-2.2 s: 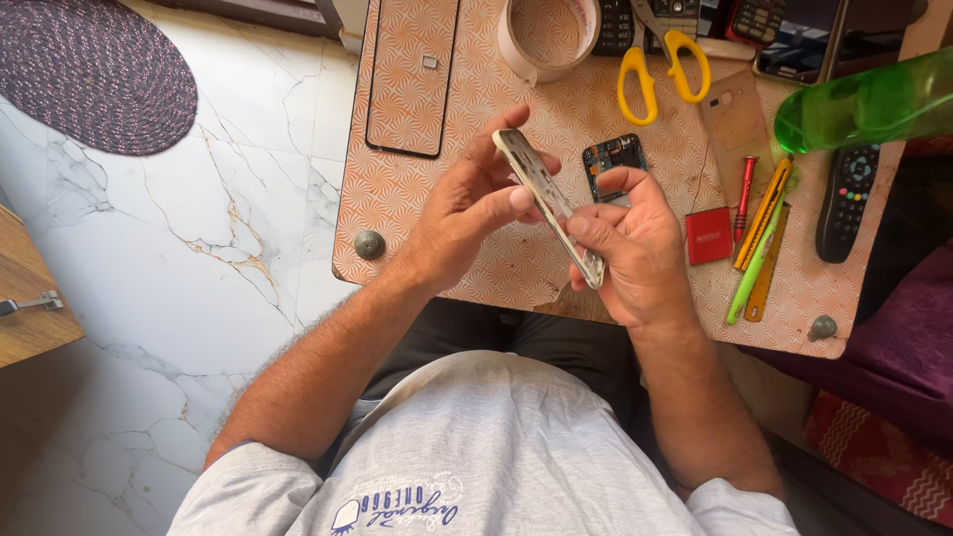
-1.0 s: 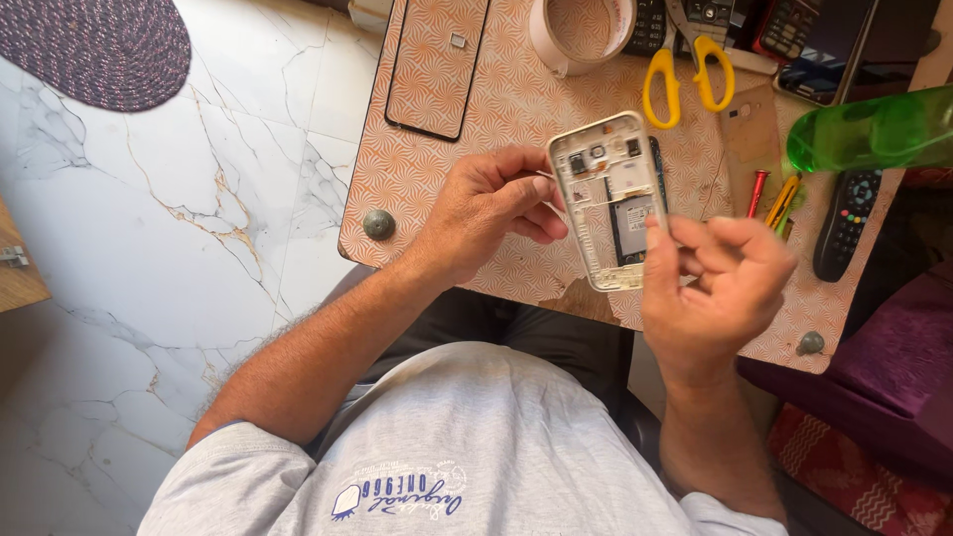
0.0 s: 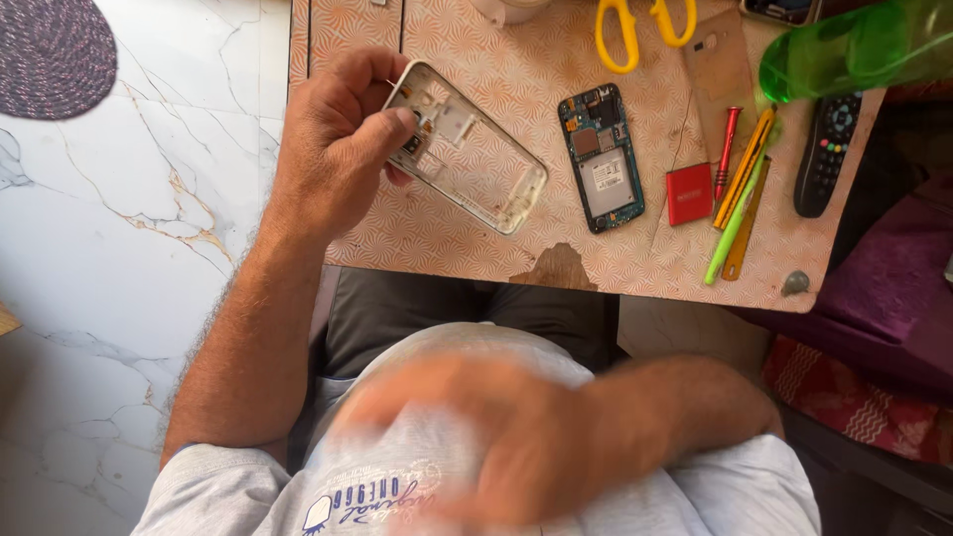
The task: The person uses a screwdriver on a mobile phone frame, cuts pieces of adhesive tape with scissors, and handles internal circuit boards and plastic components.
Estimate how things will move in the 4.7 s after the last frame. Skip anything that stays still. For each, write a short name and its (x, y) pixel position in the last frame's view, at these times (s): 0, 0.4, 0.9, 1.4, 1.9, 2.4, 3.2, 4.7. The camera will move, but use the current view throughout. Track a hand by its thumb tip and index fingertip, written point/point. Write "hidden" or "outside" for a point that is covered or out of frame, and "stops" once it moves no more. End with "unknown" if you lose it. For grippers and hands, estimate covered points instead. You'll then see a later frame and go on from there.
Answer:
white plastic phone frame: (466, 147) (455, 150) (452, 158) (471, 173) (491, 200) (491, 204) (497, 200) (515, 222)
tiny phone side button: hidden (551, 160) (568, 162) (587, 164) (532, 172) (514, 168) (517, 166) (521, 181)
left hand: (402, 118)/(416, 82) (393, 114)/(414, 87) (397, 125)/(418, 89) (414, 132)/(441, 105) (440, 167)/(459, 130) (473, 192)/(475, 145) (489, 197)/(482, 145) (479, 196)/(481, 145)
right hand: (440, 468)/(413, 396) (566, 157)/(588, 125) (552, 164)/(555, 112) (603, 168)/(622, 104) (538, 180)/(601, 131) (516, 172)/(573, 145) (520, 166)/(570, 139) (530, 182)/(563, 137)

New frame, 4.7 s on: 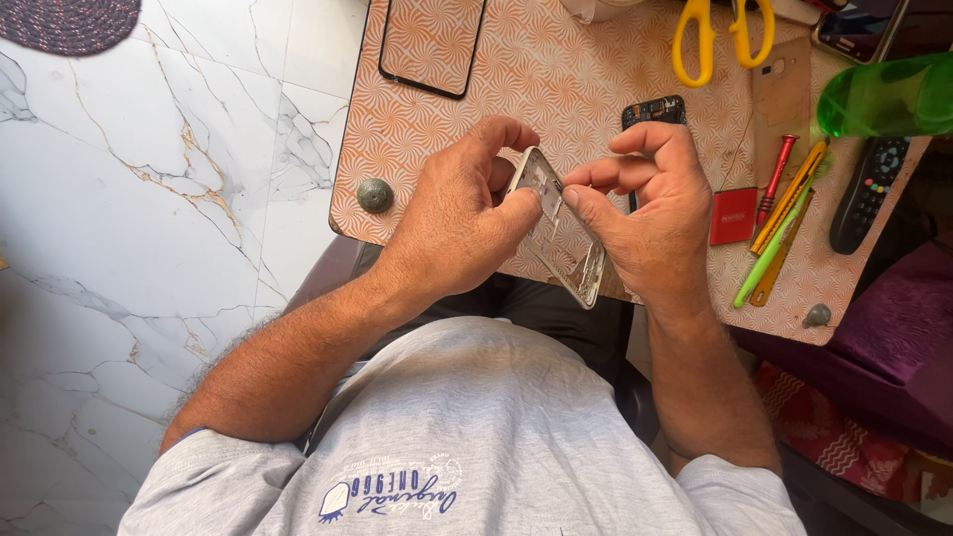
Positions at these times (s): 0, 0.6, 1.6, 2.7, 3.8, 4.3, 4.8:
white plastic phone frame: (557, 228) (554, 228) (555, 230) (530, 232) (523, 234) stops
left hand: (525, 198)/(530, 143) (531, 196)/(532, 145) (540, 217)/(561, 124) (498, 188)/(554, 126) stops
right hand: (571, 187)/(615, 145) (565, 189)/(609, 150) (571, 190)/(617, 141) (614, 205)/(592, 202) (584, 201)/(573, 208) (572, 202)/(567, 209) (564, 203)/(563, 204)

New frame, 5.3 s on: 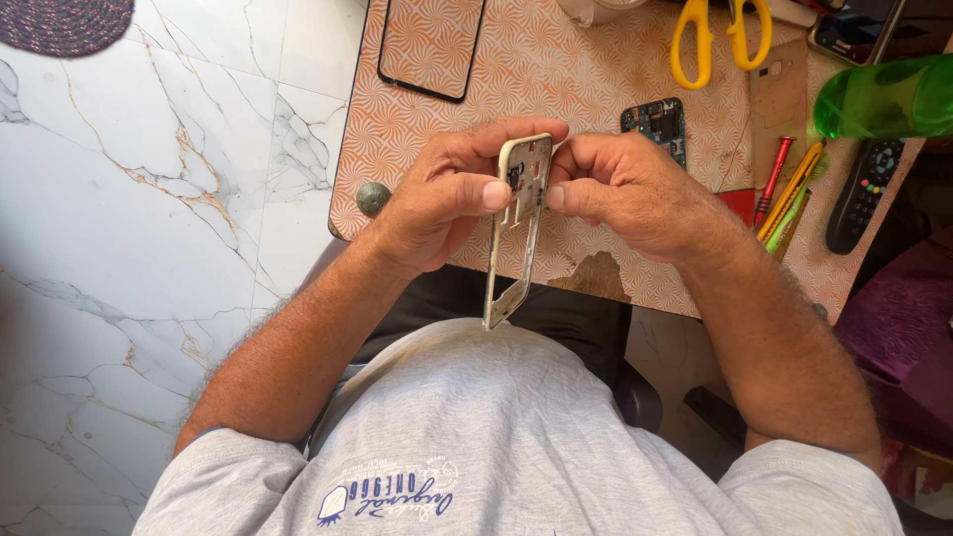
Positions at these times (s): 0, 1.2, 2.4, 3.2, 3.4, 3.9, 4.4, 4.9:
white plastic phone frame: (520, 231) (524, 227) (515, 229) (506, 205) (515, 201) (527, 201) (525, 187) (522, 172)
red precision screwdriver: (771, 185) (771, 185) (771, 185) (771, 185) (785, 189) (863, 172) (789, 174) (705, 140)
left hand: (500, 195)/(556, 130) (517, 204)/(553, 127) (497, 202)/(542, 125) (476, 162)/(530, 116) (492, 159)/(542, 111) (508, 152)/(550, 100) (505, 130)/(557, 87) (501, 104)/(573, 82)
right hand: (552, 199)/(556, 204) (542, 191)/(560, 200) (608, 190)/(609, 169) (748, 191)/(772, 169) (758, 179)/(790, 148) (853, 174)/(838, 169) (747, 194)/(769, 151) (663, 172)/(696, 140)

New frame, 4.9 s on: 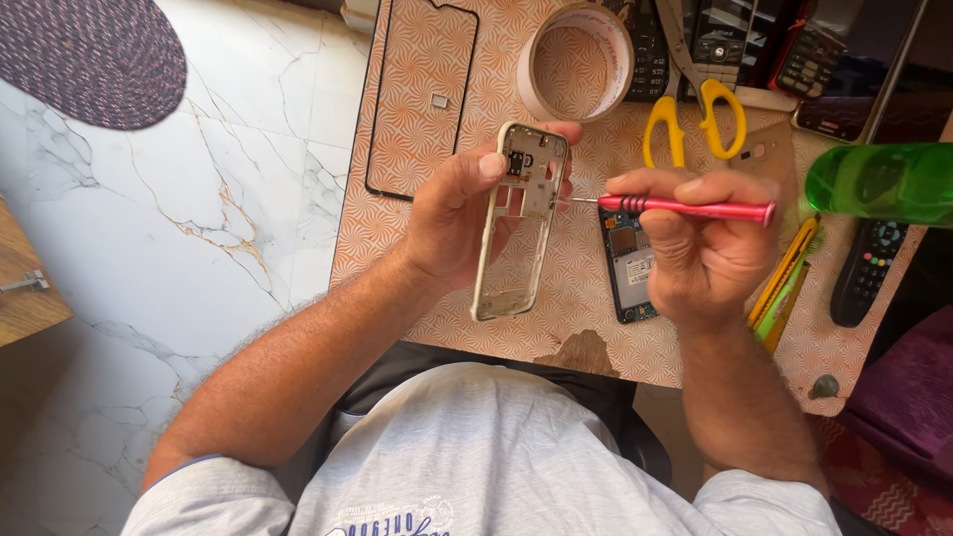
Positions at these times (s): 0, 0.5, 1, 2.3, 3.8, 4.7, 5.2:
red precision screwdriver: (676, 207) (655, 187) (689, 189) (622, 132) (657, 183) (646, 184) (644, 178)
left hand: (494, 164)/(572, 135) (509, 148)/(588, 140) (507, 156)/(585, 148) (496, 163)/(569, 152) (519, 167)/(608, 168) (527, 170)/(606, 168) (523, 175)/(595, 166)
right hand: (658, 223)/(692, 192) (636, 211)/(665, 187) (663, 201)/(684, 172) (595, 119)/(609, 112) (653, 191)/(655, 168) (643, 184)/(645, 169) (640, 185)/(644, 170)

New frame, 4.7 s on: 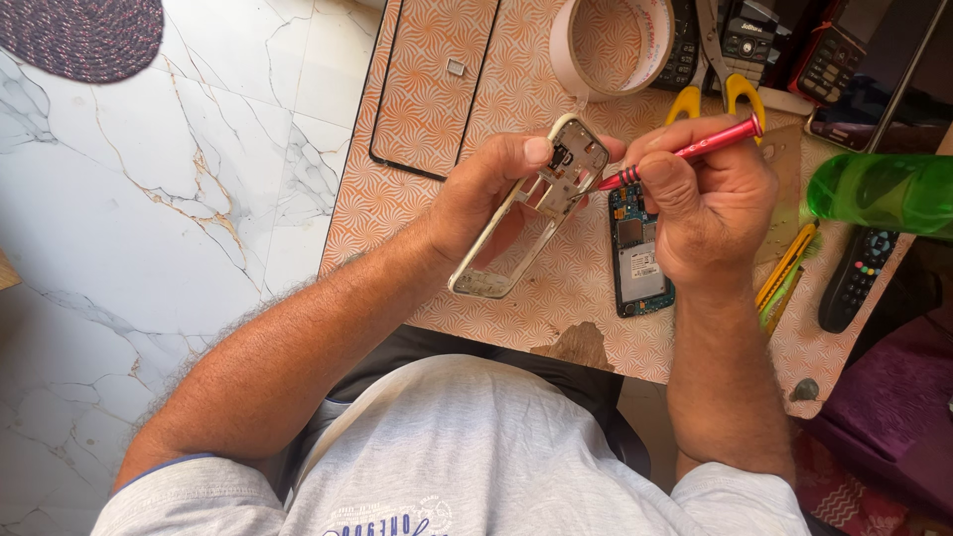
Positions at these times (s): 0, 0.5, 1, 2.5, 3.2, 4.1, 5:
red precision screwdriver: (672, 159) (666, 155) (672, 160) (670, 158) (691, 152) (659, 154) (671, 153)
left hand: (541, 145)/(613, 150) (536, 149)/(603, 148) (548, 155)/(612, 155) (551, 156)/(612, 156) (541, 142)/(607, 155) (538, 138)/(587, 160) (552, 151)/(595, 177)
right hand: (655, 166)/(654, 153) (650, 167)/(652, 155) (658, 168)/(659, 156) (653, 163)/(655, 156) (679, 156)/(671, 151) (649, 160)/(643, 153) (658, 156)/(654, 153)

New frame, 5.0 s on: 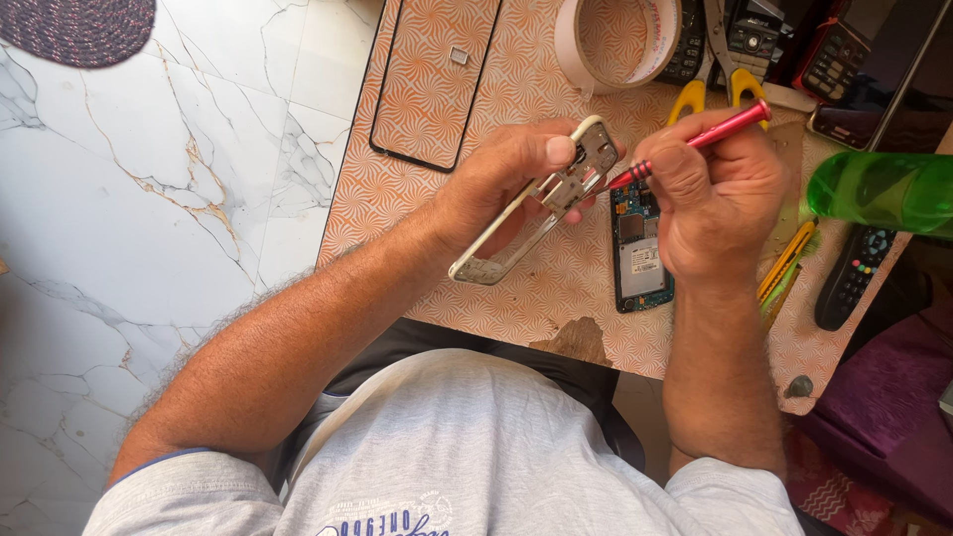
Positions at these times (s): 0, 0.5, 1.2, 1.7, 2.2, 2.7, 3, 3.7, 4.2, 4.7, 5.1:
left hand: (563, 145)/(602, 172) (572, 151)/(619, 160) (574, 157)/(619, 161) (575, 158)/(619, 162) (573, 154)/(617, 160) (571, 154)/(615, 162) (568, 150)/(605, 172) (566, 144)/(604, 169) (567, 145)/(603, 174) (567, 149)/(610, 164) (574, 154)/(617, 162)

